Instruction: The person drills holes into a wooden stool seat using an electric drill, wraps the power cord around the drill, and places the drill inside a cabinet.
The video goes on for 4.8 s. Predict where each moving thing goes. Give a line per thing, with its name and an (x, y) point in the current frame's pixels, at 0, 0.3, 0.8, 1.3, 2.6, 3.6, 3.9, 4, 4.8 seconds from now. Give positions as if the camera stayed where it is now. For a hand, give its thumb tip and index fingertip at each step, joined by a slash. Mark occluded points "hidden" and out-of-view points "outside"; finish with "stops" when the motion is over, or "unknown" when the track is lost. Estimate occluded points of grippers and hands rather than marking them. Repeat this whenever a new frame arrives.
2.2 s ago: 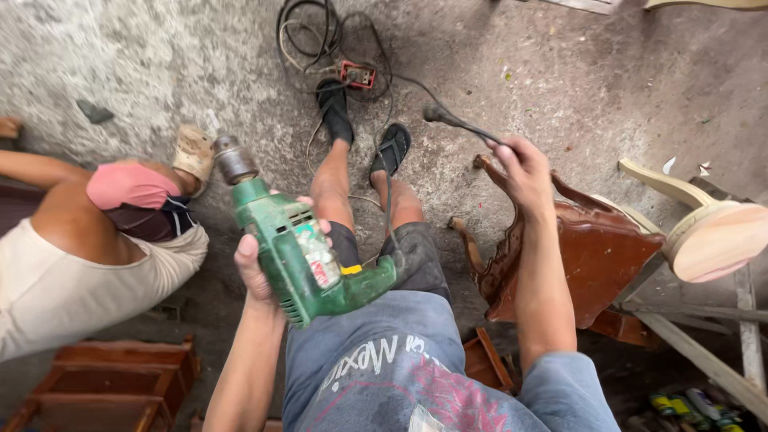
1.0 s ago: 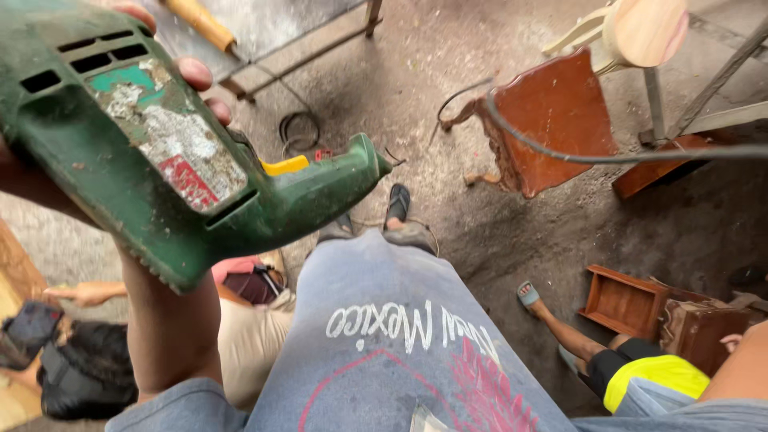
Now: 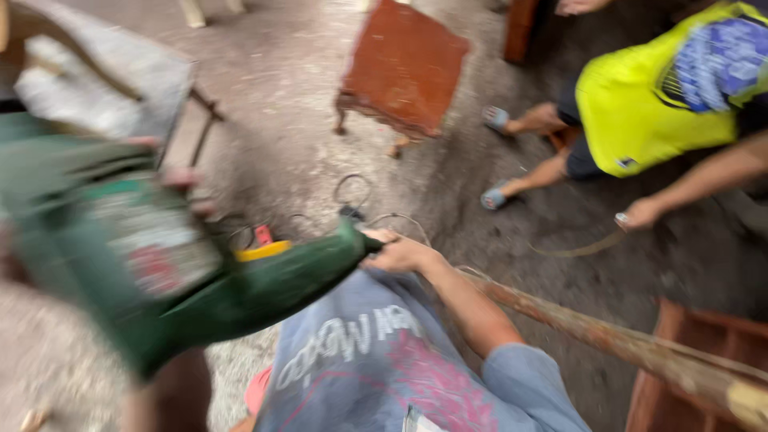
green electric drill: (150, 258) (194, 193) outside outside outside outside outside outside outside
black drill power cord: (353, 204) (403, 135) (318, 13) outside outside outside outside outside outside
left hand: (136, 210)/(227, 172) (128, 99)/(201, 70) outside outside outside outside outside outside outside
right hand: (364, 265)/(352, 241) (403, 121)/(398, 132) (333, 75)/(333, 66) outside outside outside outside outside outside

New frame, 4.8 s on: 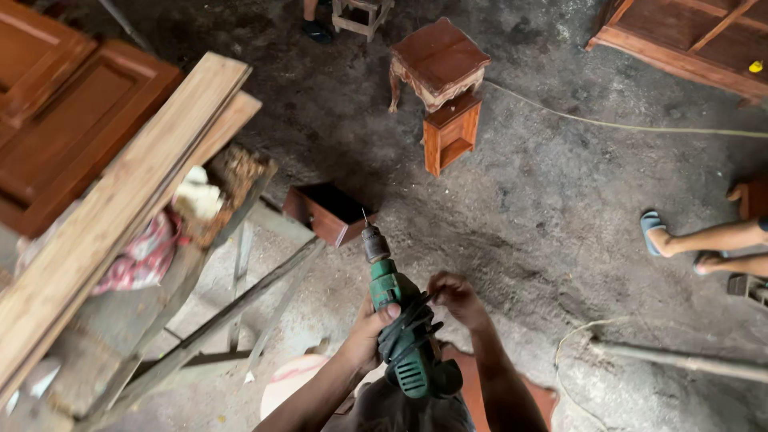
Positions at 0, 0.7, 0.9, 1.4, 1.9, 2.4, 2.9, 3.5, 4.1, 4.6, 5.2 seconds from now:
green electric drill: (402, 322) (432, 164) (430, 156) (442, 105) (427, 42) outside outside outside outside outside outside
black drill power cord: (408, 324) (416, 216) (427, 191) (451, 129) (418, 101) outside outside outside outside outside outside
left hand: (395, 308)/(399, 286) (414, 139)/(416, 145) (418, 133)/(408, 136) (453, 103)/(435, 93) (410, 19)/(430, 29) outside outside outside outside outside outside
right hand: (434, 300)/(434, 295) (427, 244)/(425, 237) (421, 239)/(422, 234) (473, 124)/(481, 122) (454, 96)/(452, 99) (407, 6)/(407, 7) outside outside outside outside outside

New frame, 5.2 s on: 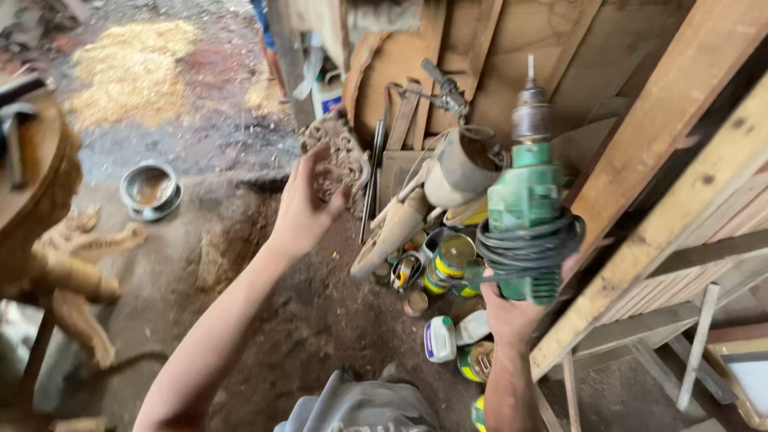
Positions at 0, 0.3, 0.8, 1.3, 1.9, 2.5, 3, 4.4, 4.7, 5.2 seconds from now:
green electric drill: (526, 216) (467, 82) outside outside hidden hidden hidden hidden hidden hidden
black drill power cord: (528, 246) (476, 94) outside outside hidden hidden hidden hidden hidden hidden
wooden cabinet door: (314, 30) (314, 30) outside outside outside outside outside hidden hidden hidden
left hand: (344, 192)/(325, 146) (362, 44)/outside (266, 78)/(240, 40) (259, 84)/(245, 50) (298, 83)/(271, 33) (414, 22)/outside (401, 13)/outside unknown
right hand: (490, 273)/(568, 258) (454, 125)/(479, 98) (383, 0)/outside outside outside outside outside (404, 172)/(423, 178) (448, 295)/(454, 303) (492, 380)/(492, 384)

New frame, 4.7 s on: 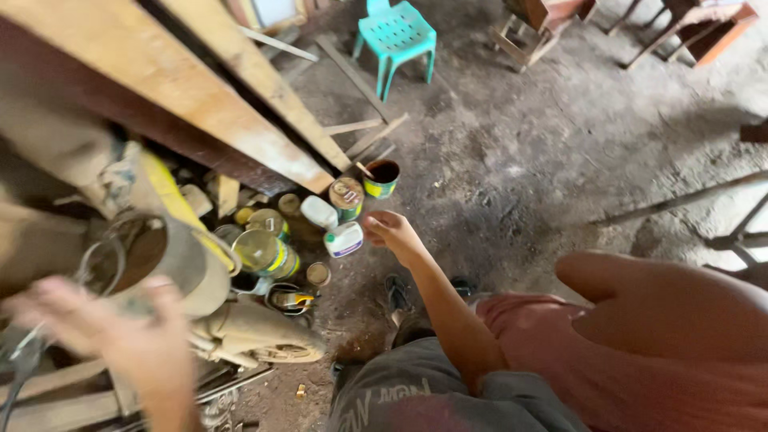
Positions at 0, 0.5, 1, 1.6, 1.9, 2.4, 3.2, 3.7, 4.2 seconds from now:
left hand: (157, 290)/(57, 297) (389, 236)/(359, 202) (416, 231)/(405, 187) (454, 217)/(453, 212) (529, 224)/(537, 213) (644, 195)/(646, 190) outside outside outside
right hand: (367, 225)/(364, 220) (417, 171)/(413, 173) (437, 201)/(435, 201) (443, 202)/(439, 192) (514, 212)/(509, 197) (641, 184)/(638, 174) outside outside outside

